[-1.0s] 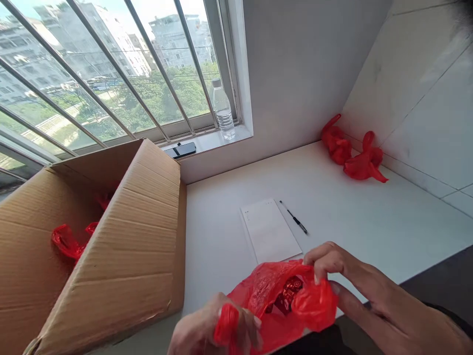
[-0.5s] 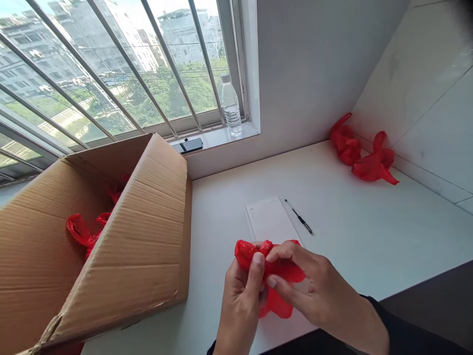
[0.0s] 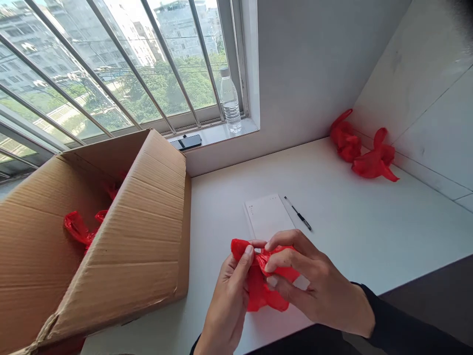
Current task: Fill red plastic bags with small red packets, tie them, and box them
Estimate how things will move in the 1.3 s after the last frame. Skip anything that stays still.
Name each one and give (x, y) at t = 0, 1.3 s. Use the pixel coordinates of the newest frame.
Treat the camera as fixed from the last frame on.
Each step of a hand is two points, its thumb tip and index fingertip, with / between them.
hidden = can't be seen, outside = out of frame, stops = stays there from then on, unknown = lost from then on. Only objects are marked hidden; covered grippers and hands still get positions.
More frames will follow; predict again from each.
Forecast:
left hand: (254, 248)/(261, 249) (237, 308)/(238, 282)
right hand: (275, 275)/(268, 274) (302, 235)/(300, 241)

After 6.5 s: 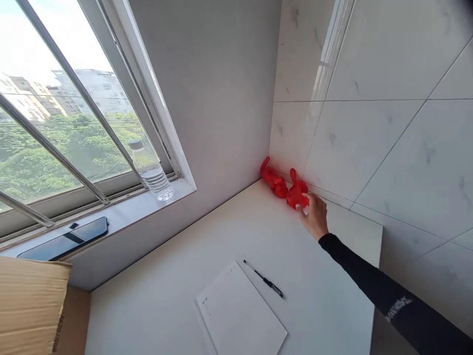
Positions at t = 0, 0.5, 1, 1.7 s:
red plastic bag with packets: (297, 194) (302, 228) outside outside
right hand: (297, 206)/(302, 198) (309, 222)/(305, 220) outside outside

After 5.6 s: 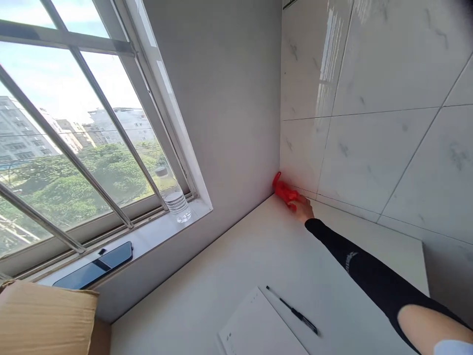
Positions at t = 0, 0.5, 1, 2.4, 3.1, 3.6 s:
red plastic bag with packets: (293, 200) (299, 215) outside hidden hidden hidden
right hand: (288, 206)/(289, 201) (293, 228)/(296, 226) outside outside outside outside

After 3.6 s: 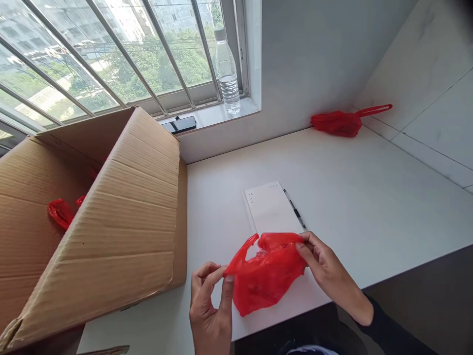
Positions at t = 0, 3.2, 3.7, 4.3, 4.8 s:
red plastic bag with packets: (265, 274) (259, 288) (262, 288) (262, 285) (272, 287)
left hand: (232, 278)/(233, 272) (239, 282)/(238, 281) (249, 281)/(247, 283) (250, 282)/(246, 281) (264, 289)/(253, 280)

